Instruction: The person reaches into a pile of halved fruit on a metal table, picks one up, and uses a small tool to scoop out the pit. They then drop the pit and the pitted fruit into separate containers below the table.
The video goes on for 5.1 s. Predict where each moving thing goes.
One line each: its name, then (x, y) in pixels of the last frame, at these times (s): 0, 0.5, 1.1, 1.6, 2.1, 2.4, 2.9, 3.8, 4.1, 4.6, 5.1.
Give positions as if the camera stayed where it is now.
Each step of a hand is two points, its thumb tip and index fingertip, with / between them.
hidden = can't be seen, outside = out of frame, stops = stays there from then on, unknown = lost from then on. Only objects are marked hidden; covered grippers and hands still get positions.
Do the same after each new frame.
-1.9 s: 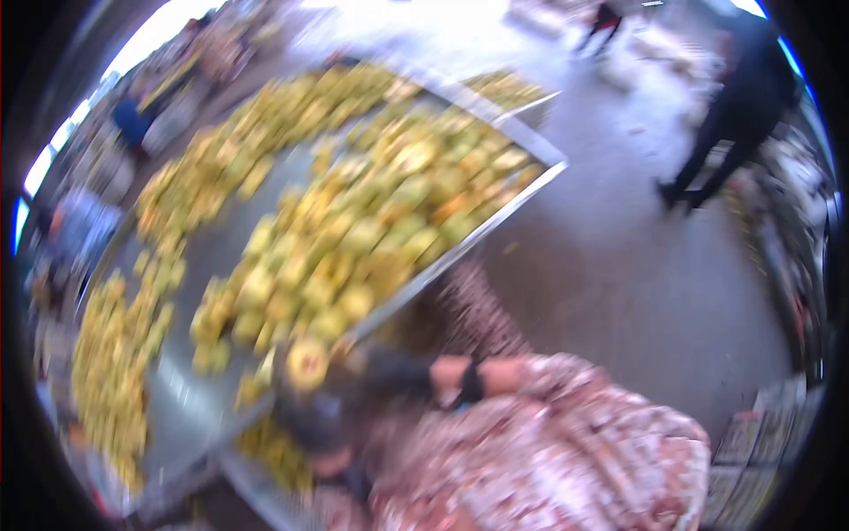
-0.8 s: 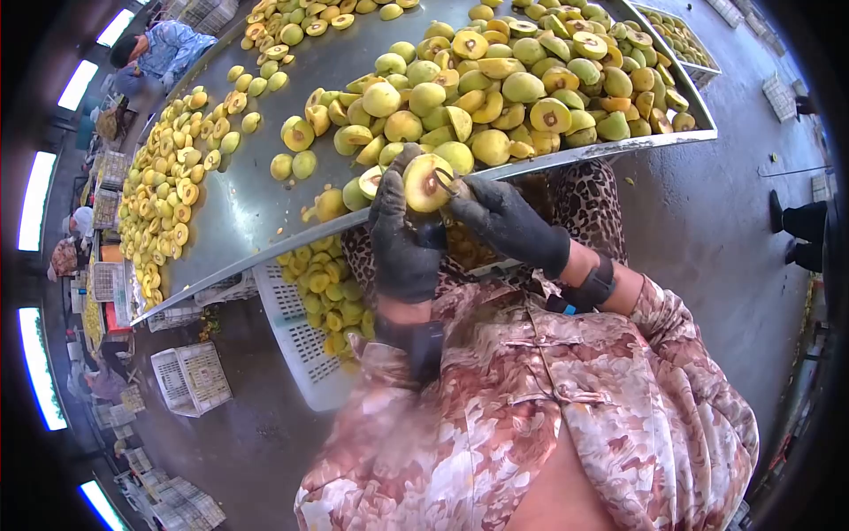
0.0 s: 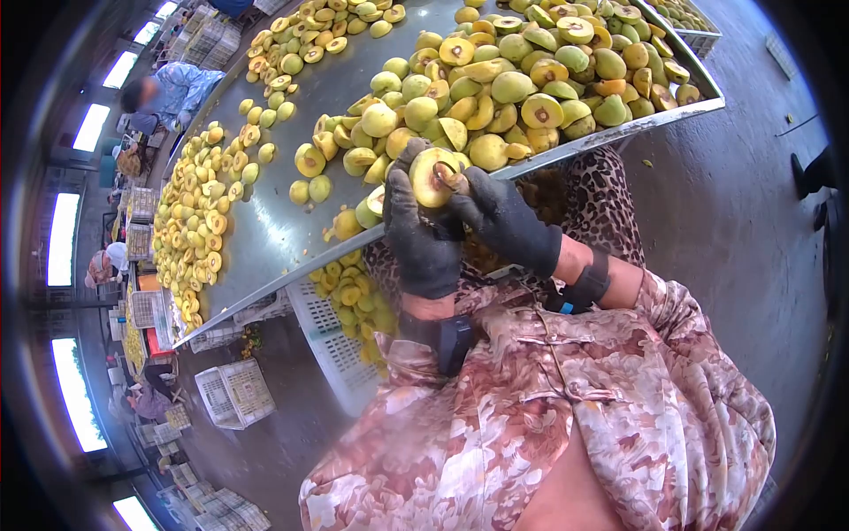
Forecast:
small pitting tool with wooden handle: (454, 179) (457, 171) (450, 180) (447, 203) (438, 218) (439, 235) (466, 233) (498, 230) (529, 189) (485, 194) hidden
yellow-green fruit half: (434, 177) (434, 172) (429, 178) (428, 188) (421, 201) (425, 222) (436, 222) hidden hidden hidden hidden
left hand: (391, 182)/(418, 149) (388, 176)/(417, 144) (391, 178)/(419, 148) (377, 178)/(413, 162) (379, 179)/(416, 183) (393, 194)/(417, 201) (424, 194)/(429, 198) (470, 187)/(459, 157) (463, 181)/(462, 148) (431, 190)/(443, 157) (439, 194)/(457, 162)
right hand: (453, 198)/(452, 177) (449, 191)/(457, 179) (444, 200)/(455, 193) (441, 218)/(437, 201) (433, 236)/(428, 230) (432, 255)/(425, 263) (433, 254)/(434, 259) (495, 246)/(503, 244) (525, 209)/(518, 211) (483, 208)/(484, 210) (479, 205)/(485, 193)

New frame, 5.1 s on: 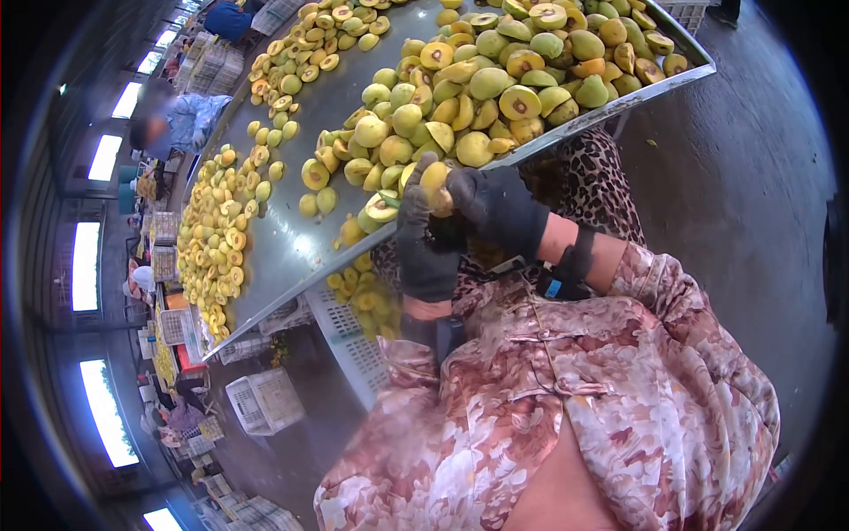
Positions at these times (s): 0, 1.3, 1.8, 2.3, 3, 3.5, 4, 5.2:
small pitting tool with wooden handle: hidden (450, 217) (494, 229) (450, 224) (441, 201) (433, 214) (453, 194) hidden
pale green fruit half: (383, 206) (383, 206) (383, 206) (357, 224) (410, 220) (424, 204) (430, 192) (419, 190)
left hand: (412, 194)/(430, 163) (389, 176)/(420, 177) (332, 227)/(337, 231) (356, 214)/(354, 206) (374, 221)/(394, 192) (388, 207)/(410, 179) (394, 194)/(415, 162) (401, 179)/(405, 171)
right hand: (454, 201)/(458, 189) (436, 242)/(424, 232) (487, 236)/(498, 235) (445, 245)/(452, 243) (437, 215)/(433, 204) (433, 227)/(429, 209) (451, 214)/(436, 205) (416, 210)/(408, 196)

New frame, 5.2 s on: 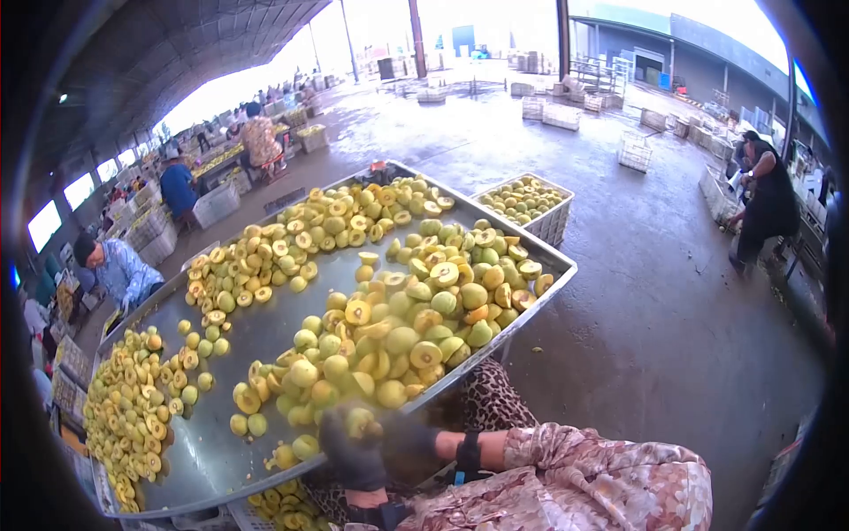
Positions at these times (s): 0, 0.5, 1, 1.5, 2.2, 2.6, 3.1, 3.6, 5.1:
small pitting tool with wooden handle: hidden (362, 443) (353, 441) (375, 450) (400, 458) (419, 435) (377, 419) (381, 442) (367, 445)
pale green fruit half: (361, 423) (347, 435) (341, 432) (367, 462) (294, 490) hidden hidden hidden hidden
golden yellow fruit half: (348, 416) (348, 416) (348, 416) (348, 416) (348, 416) (347, 408) (381, 445) (349, 450) (351, 438)
fruit pit with yellow flesh: hidden hidden hidden hidden (389, 463) (408, 432) (366, 419) (394, 442) hidden
left hand: (350, 416)/(347, 410) (311, 426)/(333, 421) (302, 420)/(329, 416) (337, 445)/(353, 451) (264, 474)/(276, 476) (357, 412)/(339, 402) (381, 456)/(376, 432) (348, 461)/(344, 443) (313, 428)/(341, 420)
right hand: (358, 438)/(349, 428) (349, 453)/(337, 426) (353, 453)/(343, 447) (373, 487)/(344, 465) (416, 468)/(420, 460) (430, 453)/(430, 446) (383, 438)/(379, 427) (386, 460)/(382, 457) (369, 462)/(364, 452)

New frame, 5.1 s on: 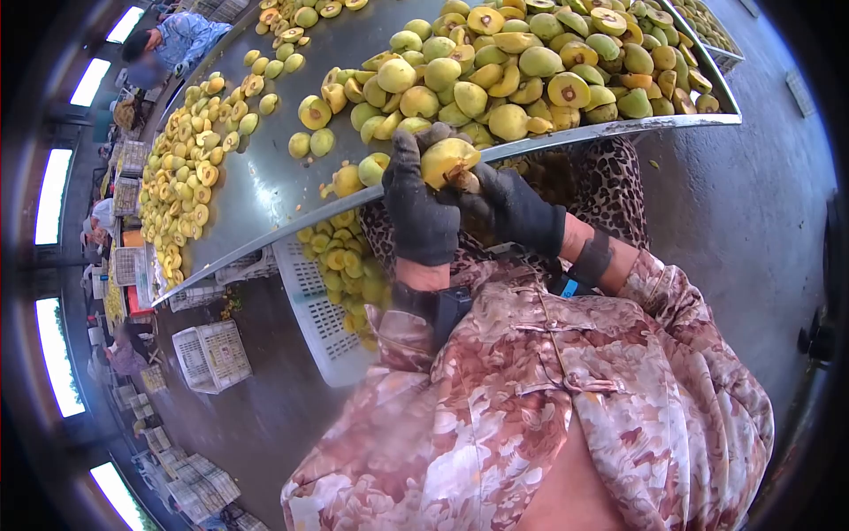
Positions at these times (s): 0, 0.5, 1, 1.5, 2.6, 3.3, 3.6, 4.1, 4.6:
small pitting tool with wooden handle: (463, 181) (484, 239) (511, 182) (462, 181) (435, 167) (512, 216) (503, 194) (434, 157) (478, 161)
golden yellow fruit half: (450, 162) (377, 232) hidden hidden hidden hidden hidden hidden hidden
green-skinned fruit half: (374, 169) (374, 169) (344, 150) (386, 180) (412, 158) (362, 227) hidden hidden hidden
yellow-green fruit half: (314, 113) (314, 113) (314, 113) (314, 113) (314, 113) (314, 113) (314, 113) (377, 134) (471, 136)
fruit pit with yellow flesh: hidden (466, 238) (503, 168) (449, 164) hidden hidden hidden hidden hidden
left hand: (393, 140)/(439, 136) (332, 205)/(375, 208) (359, 154)/(355, 138) (387, 194)/(374, 165) (381, 160)/(394, 131) (338, 194)/(368, 207) (305, 126)/(290, 114) (374, 127)/(376, 112) (429, 117)/(463, 119)
right hand: (459, 206)/(455, 190) (486, 254)/(478, 240) (505, 221)/(504, 217) (456, 211)/(457, 193) (433, 192)/(419, 180) (530, 218)/(531, 213) (498, 205)/(503, 204) (434, 167)/(438, 166) (466, 168)/(463, 163)

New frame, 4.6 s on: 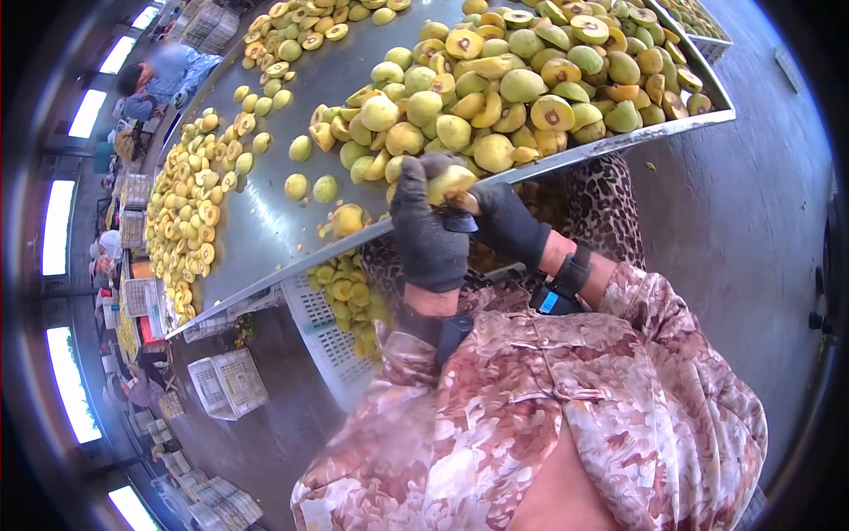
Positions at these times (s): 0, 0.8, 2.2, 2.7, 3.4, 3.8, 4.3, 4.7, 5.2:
small pitting tool with wooden handle: (463, 202) (499, 226) (480, 192) (483, 213) (479, 229) (436, 230) (494, 219) (453, 219) (466, 234)
orange-yellow fruit half: (322, 135) (317, 116) (467, 188) (473, 197) (475, 207) (419, 207) hidden hidden hidden
small yellow fruit half: (296, 186) (296, 186) (296, 186) (296, 186) (296, 186) (296, 186) (293, 185) (340, 191) (445, 233)
fruit pit with yellow flesh: hidden hidden hidden hidden hidden (455, 235) (488, 199) (554, 170) hidden
left hand: (406, 171)/(441, 168) (325, 147)/(317, 123) (426, 184)/(449, 148) (423, 172)/(459, 165) (425, 171)/(464, 172) (357, 194)/(402, 183) (295, 190)/(281, 177) (310, 191)/(332, 169) (402, 200)/(450, 200)
right hand: (451, 210)/(449, 204) (503, 228)/(505, 224) (463, 211)/(460, 208) (460, 228)/(452, 216) (455, 258)/(438, 225) (457, 249)/(445, 228) (491, 247)/(494, 248) (455, 242)/(452, 235) (467, 255)/(459, 239)

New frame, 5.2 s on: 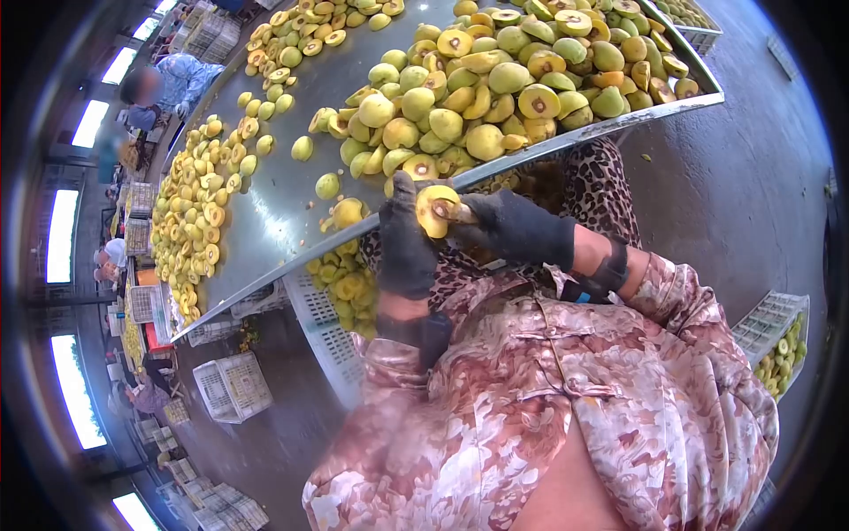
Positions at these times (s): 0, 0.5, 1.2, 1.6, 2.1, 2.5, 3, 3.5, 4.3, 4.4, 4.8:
small pitting tool with wooden handle: (458, 212) (474, 224) (516, 246) (575, 197) (522, 131) (520, 141) (513, 150) (510, 158) (506, 230) (501, 227) (568, 162)
small yellow fruit half: (436, 210) (453, 219) hidden hidden hidden hidden hidden hidden hidden hidden hidden
yellow-green fruit half: (539, 102) (539, 102) (539, 102) (523, 104) (496, 108) (500, 128) (493, 133) (499, 135) hidden hidden hidden
left hand: (394, 178)/(442, 181) (436, 185)/(460, 190) (345, 219)/(341, 215) (538, 100)/(546, 86) (464, 95)/(491, 86) (484, 122)/(494, 100) (449, 112)/(487, 106) (451, 109)/(490, 108) (299, 231)/(318, 234) (313, 200)/(315, 191) (493, 64)/(478, 54)
right hand: (459, 232)/(451, 219) (473, 243)/(478, 246) (526, 251)/(524, 244) (564, 210)/(568, 208) (522, 148)/(518, 139) (519, 161)/(514, 124) (508, 167)/(501, 133) (504, 173)/(498, 144) (498, 244)/(509, 244) (504, 232)/(513, 232) (556, 173)/(552, 178)

